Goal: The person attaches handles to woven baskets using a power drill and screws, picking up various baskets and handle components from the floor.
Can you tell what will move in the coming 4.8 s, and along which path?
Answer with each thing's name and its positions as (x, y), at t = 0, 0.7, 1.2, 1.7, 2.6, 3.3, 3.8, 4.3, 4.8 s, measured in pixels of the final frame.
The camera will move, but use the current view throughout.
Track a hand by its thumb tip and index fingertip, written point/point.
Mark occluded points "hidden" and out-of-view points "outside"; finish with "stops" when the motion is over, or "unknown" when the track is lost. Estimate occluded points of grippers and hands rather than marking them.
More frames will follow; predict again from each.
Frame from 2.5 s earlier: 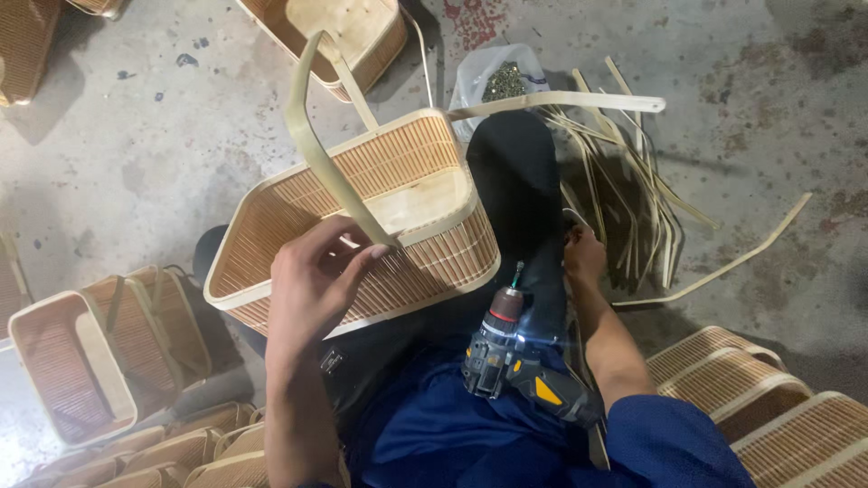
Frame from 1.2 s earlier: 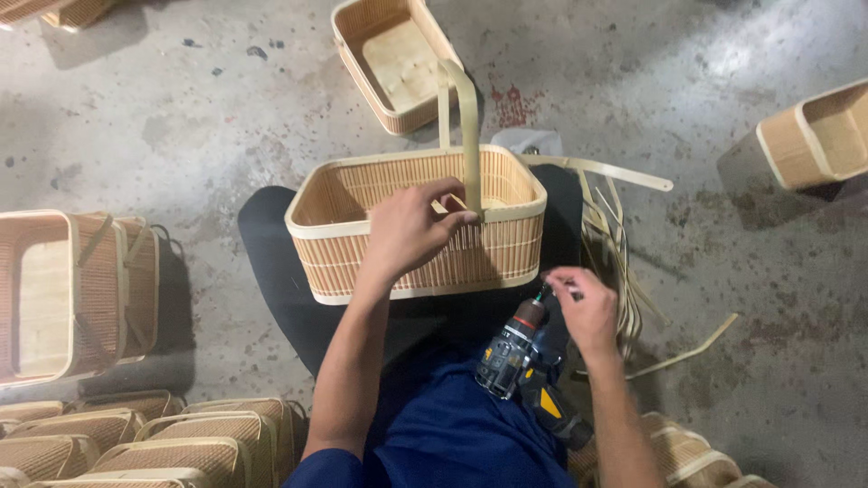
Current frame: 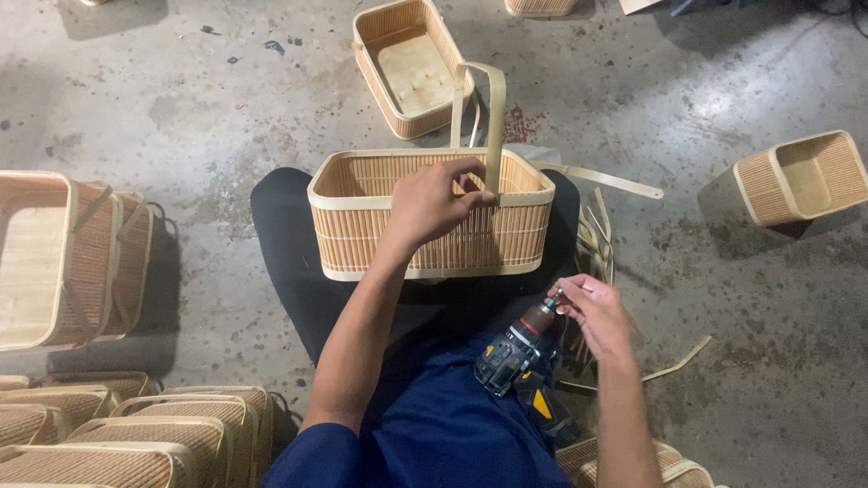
rectangular woven bamboo basket: (429, 210) (434, 208) (436, 203) (436, 202) (440, 198) (442, 196) (441, 193) stops
grey and yellow cordless drill: (518, 361) (534, 354) (590, 354) (557, 325) (554, 317) (603, 294) (605, 291) (591, 296) (556, 303)
bent bamboo handle strip: (494, 76) (503, 73) (506, 69) (508, 74) (521, 76) (543, 77) (540, 78) (533, 76) (522, 71)
left hand: (493, 198)/(483, 179) (496, 197)/(492, 183) (497, 200)/(489, 188) (501, 203)/(489, 192) (503, 212)/(499, 191) (510, 219)/(516, 177) (508, 219)/(516, 182) (504, 218)/(510, 178) (497, 210)/(499, 126)
right hand: (565, 285)/(560, 289) (526, 396)/(548, 346) (549, 395)/(545, 324) (518, 351)/(516, 317) (515, 336)/(514, 307) (602, 313)/(557, 302) (607, 311)/(561, 304) (580, 314)/(545, 304) (514, 317)/(511, 308)

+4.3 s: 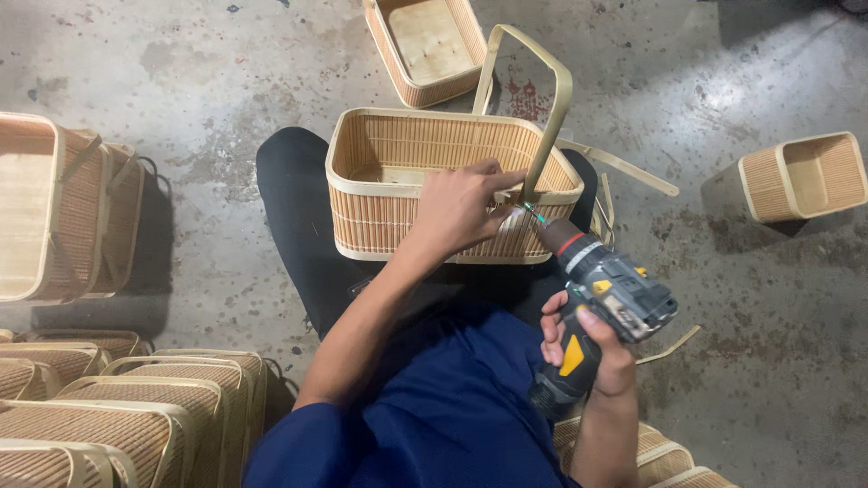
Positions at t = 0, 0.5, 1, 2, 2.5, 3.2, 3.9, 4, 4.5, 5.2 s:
grey and yellow cordless drill: (604, 298) (570, 304) (559, 302) (521, 345) stops
bent bamboo handle strip: (560, 70) (552, 64) (555, 64) (599, 107) (601, 172) (543, 189) stops
bent bamboo handle strip: (613, 161) (613, 161) (613, 161) (613, 161) (624, 132) outside (415, 19) (396, 26) (393, 24) (403, 27)
left hand: (516, 214)/(526, 174) (509, 206)/(524, 119) (506, 206)/(527, 121) (524, 218)/(567, 166) (501, 235)/(569, 194) (517, 232)/(552, 204) (385, 169)/(382, 148) (407, 180)/(385, 144) (414, 173)/(391, 150) (410, 168)/(392, 151)
right hand: (589, 315)/(552, 304) (523, 316)/(520, 306) (515, 318)/(518, 308) (557, 331)/(571, 302) (731, 144)/(686, 131) (573, 84)/(542, 26) (431, 146)/(423, 112) (420, 156)/(407, 125) (413, 149)/(403, 120) (403, 152)/(392, 122)

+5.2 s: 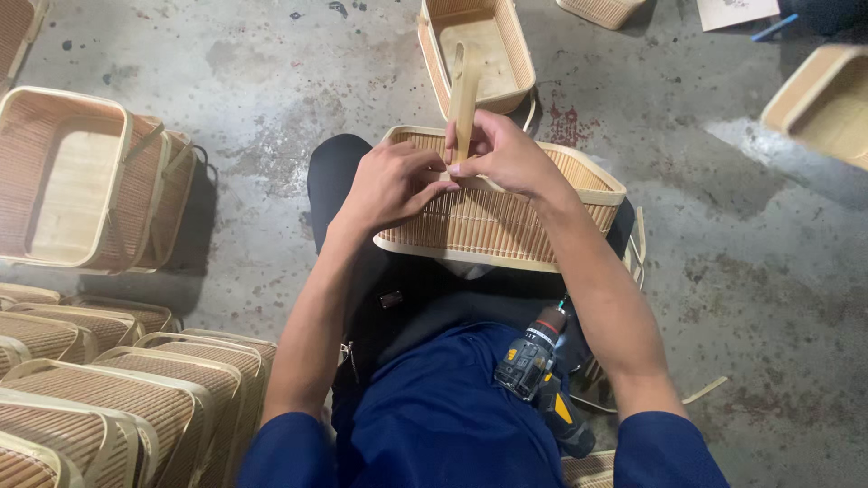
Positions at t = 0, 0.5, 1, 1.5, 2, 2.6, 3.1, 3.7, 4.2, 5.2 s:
rectangular woven bamboo basket: (499, 198) (476, 193) (504, 203) (494, 197) stops
grey and yellow cordless drill: (537, 369) (537, 369) (537, 369) (537, 369) (537, 369) (537, 369) (537, 369) (537, 369) (545, 389) (545, 384)
bent bamboo handle strip: (468, 57) (456, 58) (506, 67) (487, 54) (479, 58) stops
left hand: (454, 187)/(438, 169) (443, 186)/(417, 174) (463, 206)/(440, 196) (448, 201)/(428, 189) (459, 193)/(438, 179) stops
right hand: (449, 172)/(442, 142) (704, 292)/(709, 278) (544, 315)/(542, 312) (552, 326)/(552, 323) (621, 298)/(624, 290) (587, 296)/(586, 289) (567, 293)/(575, 288) (577, 288)/(586, 296) (619, 314)/(618, 316) (618, 313)/(610, 311)

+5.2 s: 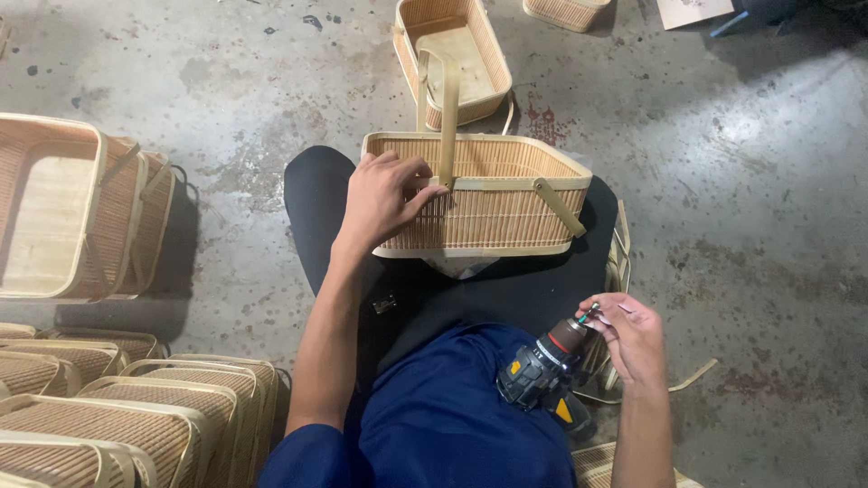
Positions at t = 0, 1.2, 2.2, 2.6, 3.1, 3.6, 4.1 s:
rectangular woven bamboo basket: (475, 194) (482, 200) (456, 179) (450, 177) (451, 173) (461, 186) (475, 204)
grey and yellow cordless drill: (541, 375) (579, 403) (501, 293) (502, 286) (500, 292) (525, 354) (511, 359)
bent bamboo handle strip: (446, 61) (446, 66) (455, 66) (458, 66) (455, 63) (440, 62) (356, 114)
left hand: (446, 192)/(421, 179) (446, 199)/(422, 188) (445, 202)/(423, 194) (445, 203)/(423, 195) (443, 208)/(421, 197) (444, 197)/(420, 181) (438, 205)/(427, 161)
right hand: (604, 300)/(596, 299) (560, 401)/(587, 358) (470, 326)/(467, 300) (470, 322)/(466, 297) (482, 346)/(474, 315) (527, 392)/(546, 347) (550, 305)/(569, 275)

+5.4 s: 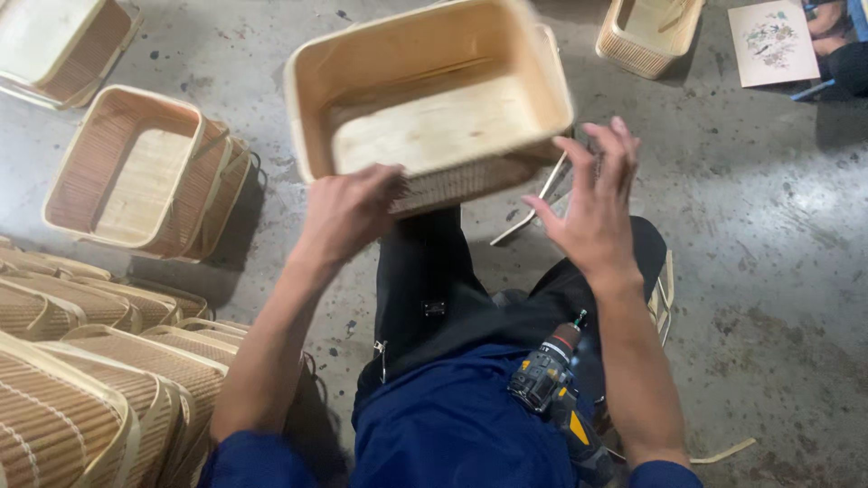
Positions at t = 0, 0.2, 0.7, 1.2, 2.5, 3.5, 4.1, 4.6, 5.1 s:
rectangular woven bamboo basket: (429, 108) (301, 123) (92, 139) (114, 152) (87, 140) stops
rectangular woven bamboo basket: (521, 86) (521, 86) (521, 86) (521, 86) (514, 112) (512, 133) (630, 35) (706, 82) (534, 146)
bent bamboo handle strip: hidden (542, 187) (542, 187) (542, 187) (542, 187) (534, 242) hidden hidden (843, 149)
left hand: (389, 190)/(400, 177) (286, 140)/(288, 131) (137, 191)/(128, 176) (136, 209)/(128, 193) (474, 161)/(486, 150) (449, 195)/(446, 193) (494, 126)/(501, 120) (512, 153)/(524, 151) (503, 222)/(509, 214)
right hand: (532, 202)/(566, 151) (600, 217)/(631, 176) (620, 250)/(633, 236) (628, 253)/(634, 245) (609, 271)/(617, 260) (617, 273)/(625, 261) (617, 242)/(652, 232) (717, 217)/(698, 217) outside

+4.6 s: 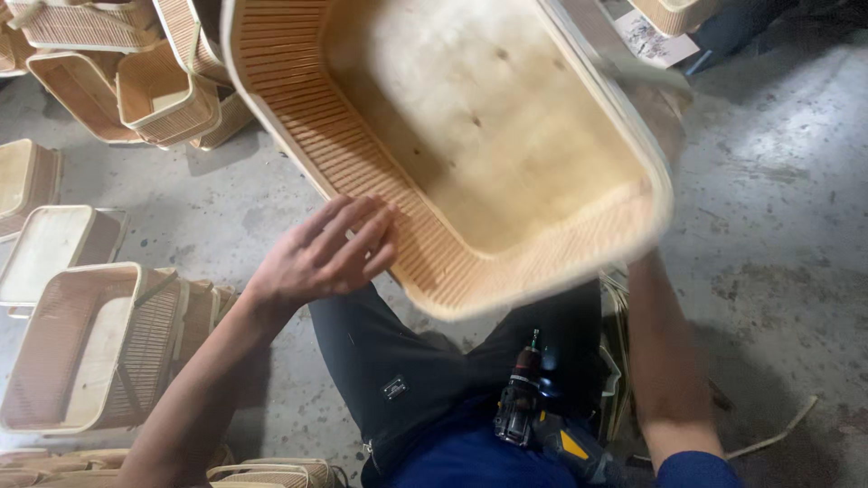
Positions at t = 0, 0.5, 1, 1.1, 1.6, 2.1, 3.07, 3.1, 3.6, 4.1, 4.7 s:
rectangular woven bamboo basket: (454, 136) (416, 209) (455, 278) (454, 273) (454, 274) (449, 275) (451, 258) (451, 258) (446, 243) (448, 246) (450, 261)
bent bamboo handle strip: hidden (673, 108) (498, 168) (493, 161) (479, 164) (492, 166) (477, 166) (476, 165) (482, 159) stops
left hand: (380, 227)/(386, 223) (442, 271)/(445, 262) (486, 287)/(492, 267) (477, 283)/(475, 268) (477, 274)/(487, 263) (474, 260)/(487, 247) (483, 255)/(483, 246) (483, 255)/(484, 246) stops
right hand: (645, 190)/(632, 195) (763, 197)/(728, 185) (495, 232)/(481, 205) (494, 231)/(482, 198) (483, 231)/(467, 197) (488, 224)/(479, 196) (645, 265)/(643, 262) (651, 277)/(648, 278) (587, 371)/(586, 382) (593, 362)/(601, 369) (641, 323)/(641, 322)

